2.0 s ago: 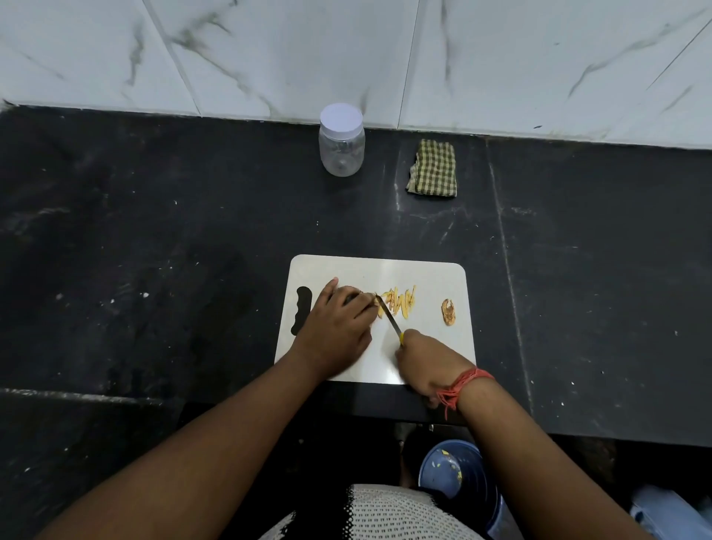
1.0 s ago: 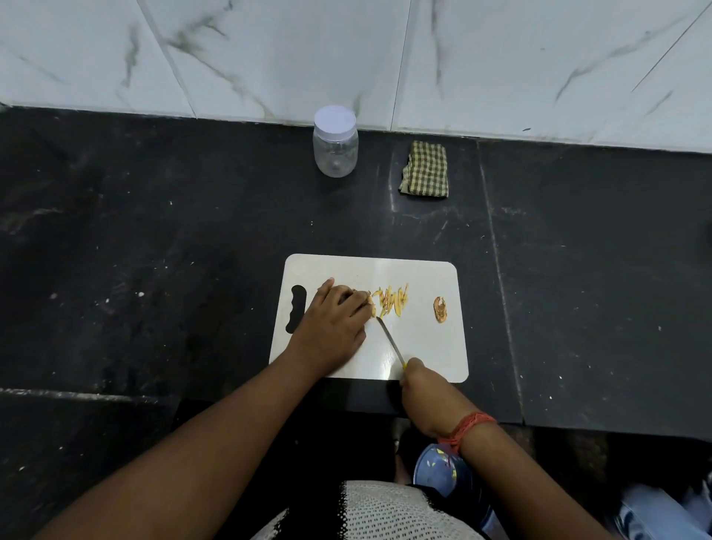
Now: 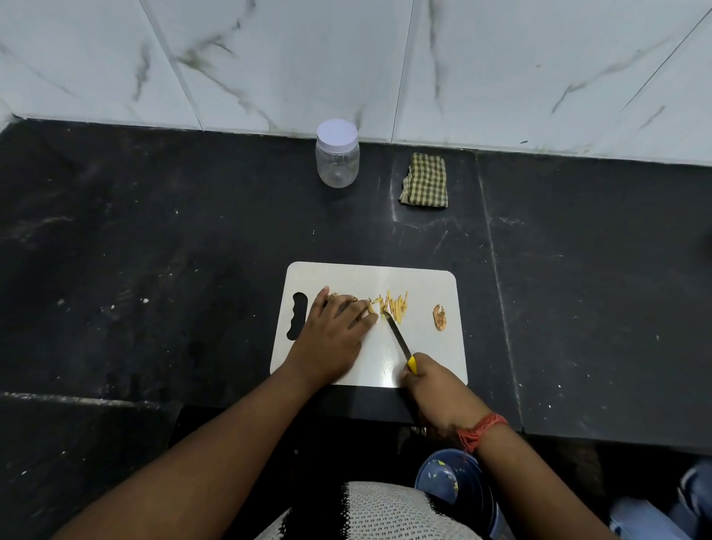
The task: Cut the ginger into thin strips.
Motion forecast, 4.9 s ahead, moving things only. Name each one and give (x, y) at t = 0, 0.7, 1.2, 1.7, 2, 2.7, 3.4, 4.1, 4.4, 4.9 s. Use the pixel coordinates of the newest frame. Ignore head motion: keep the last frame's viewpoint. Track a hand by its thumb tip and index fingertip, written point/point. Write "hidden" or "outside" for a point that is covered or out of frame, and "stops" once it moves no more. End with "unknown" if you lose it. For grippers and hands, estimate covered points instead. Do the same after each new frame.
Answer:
yellow-handled knife: (407, 352) (394, 328) (407, 355) (407, 345) (410, 341) (391, 339) stops
left hand: (356, 331)/(369, 315) (352, 332)/(361, 318) (353, 333)/(362, 316) (353, 331)/(367, 313) (351, 331)/(368, 309) (352, 347)/(367, 322) stops
right hand: (404, 369)/(408, 380) (394, 340)/(396, 352) (407, 370)/(411, 382) (409, 361)/(412, 371) (409, 355)/(413, 368) (393, 354)/(396, 362) (393, 349)/(396, 357) (396, 353)/(394, 356) (399, 358)/(394, 358) (396, 352)/(395, 359)

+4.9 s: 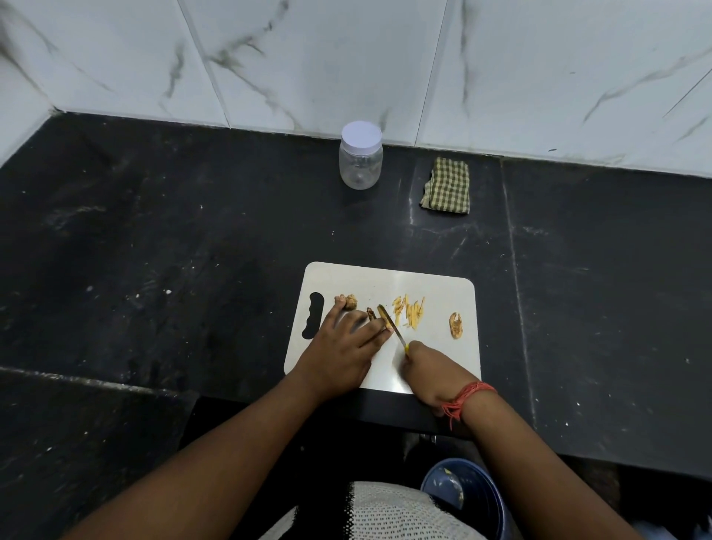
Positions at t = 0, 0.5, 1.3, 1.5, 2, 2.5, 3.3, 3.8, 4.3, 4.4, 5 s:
yellow-handled knife: (403, 342) (407, 343) (411, 350) (410, 351) (411, 358) (412, 360) (418, 381) (422, 382) stops
left hand: (368, 352)/(384, 330) (368, 353)/(384, 329) (366, 346)/(378, 313) (368, 343)/(376, 310) (370, 344)/(375, 313) (368, 344)/(374, 314) (366, 346)/(372, 314) (374, 352)/(385, 323) (378, 368)/(386, 342) stops
right hand: (410, 358)/(409, 365) (420, 363)/(415, 368) (431, 373)/(423, 374) (429, 373)/(422, 376) (416, 379)/(416, 375) (420, 379)/(418, 383) (418, 404)/(420, 410) (418, 399)/(422, 411) (420, 402)/(427, 414) (419, 404)/(426, 417) (419, 399)/(426, 409)

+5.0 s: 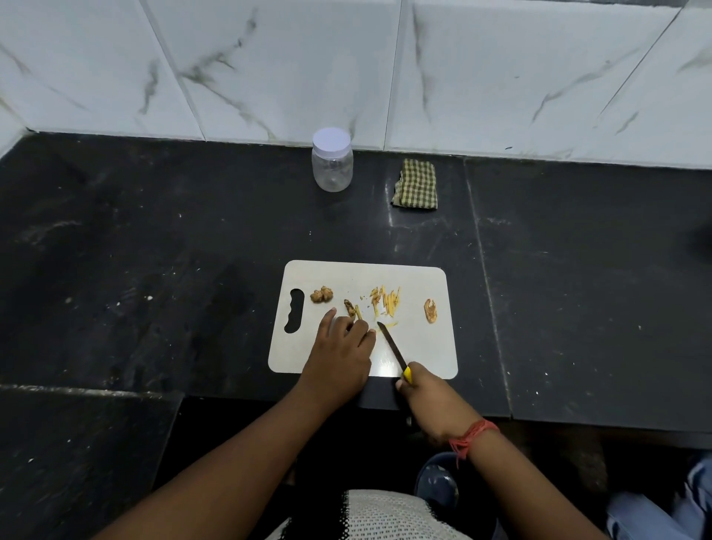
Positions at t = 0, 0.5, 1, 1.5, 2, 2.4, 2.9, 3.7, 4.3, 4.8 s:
yellow-handled knife: (403, 364) (421, 345) (432, 334) (427, 329) (425, 327) (427, 328) (401, 339) (402, 338) (393, 351) (392, 350)
left hand: (358, 351)/(365, 333) (385, 332)/(378, 323) (378, 312)/(371, 313) (378, 335)/(370, 333) (386, 334)/(374, 329) (371, 318)/(363, 314) (353, 323)/(352, 313) (359, 322)/(349, 327) (357, 330)/(357, 321) (348, 330)/(346, 329)
right hand: (399, 379)/(406, 388) (411, 359)/(413, 369) (421, 349)/(427, 360) (416, 344)/(420, 354) (415, 342)/(417, 352) (416, 343)/(420, 355) (394, 350)/(403, 365) (393, 350)/(402, 363) (386, 359)/(393, 370) (385, 359)/(393, 371)

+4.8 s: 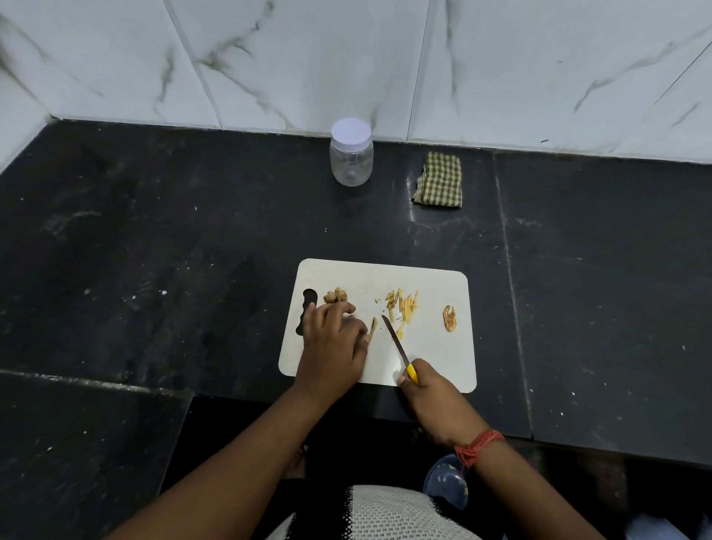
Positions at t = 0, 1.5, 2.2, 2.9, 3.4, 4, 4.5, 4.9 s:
yellow-handled knife: (406, 361) (403, 357) (406, 357) (408, 368) (419, 350) (429, 344) (409, 337) (399, 336)
brown-skinned ginger slice: hidden hidden hidden hidden hidden hidden (348, 336) (358, 323)
left hand: (362, 336)/(359, 335) (376, 335)/(370, 316) (362, 327)/(358, 321) (365, 326)/(356, 328) (366, 322)/(364, 321) (386, 313)/(387, 305) (330, 319)/(329, 313) (358, 325)/(348, 330)
right hand: (398, 370)/(406, 383) (401, 365)/(405, 377) (408, 368)/(412, 374) (408, 383)/(414, 392) (407, 362)/(419, 377) (418, 356)/(427, 372) (399, 348)/(407, 366) (388, 348)/(393, 363)

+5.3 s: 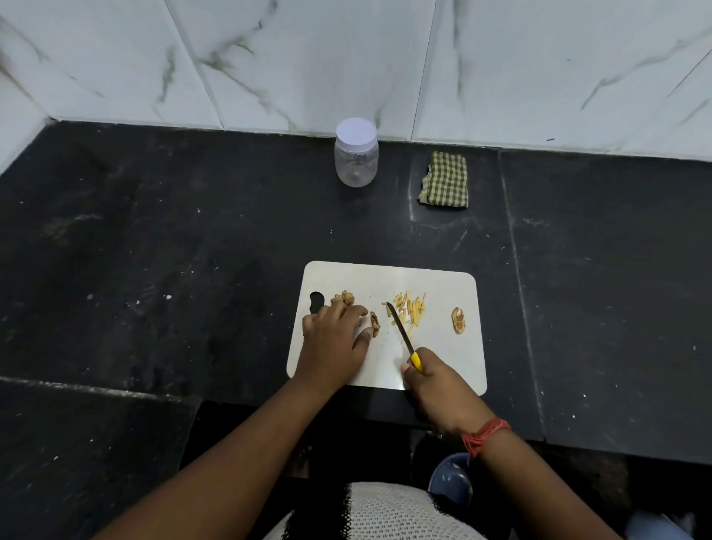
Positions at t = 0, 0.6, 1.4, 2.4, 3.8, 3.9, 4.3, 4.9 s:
yellow-handled knife: (411, 349) (397, 355) (394, 346) (406, 373) (394, 348) stops
right hand: (402, 359)/(411, 374) (394, 368)/(402, 376) (392, 360)/(398, 367) (411, 398)/(412, 400) (392, 361)/(401, 369) (392, 361)/(401, 369) (393, 361)/(399, 368) (394, 359)/(399, 363)

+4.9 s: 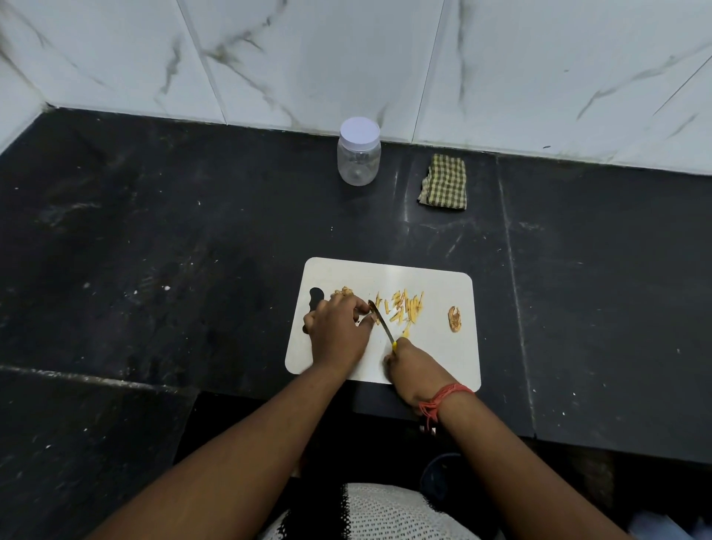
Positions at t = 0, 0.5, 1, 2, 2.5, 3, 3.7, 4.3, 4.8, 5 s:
yellow-handled knife: (392, 340) (394, 338) (394, 337) (394, 342) (403, 361) (418, 355) (414, 349) (405, 345) (405, 338) (401, 339)
right hand: (392, 354)/(397, 358) (395, 356)/(400, 358) (395, 356)/(399, 357) (396, 368)/(402, 367) (415, 390)/(408, 386) (406, 366)/(416, 381) (405, 360)/(417, 373) (399, 357)/(410, 367) (402, 350)/(409, 358) (397, 351)/(404, 359)

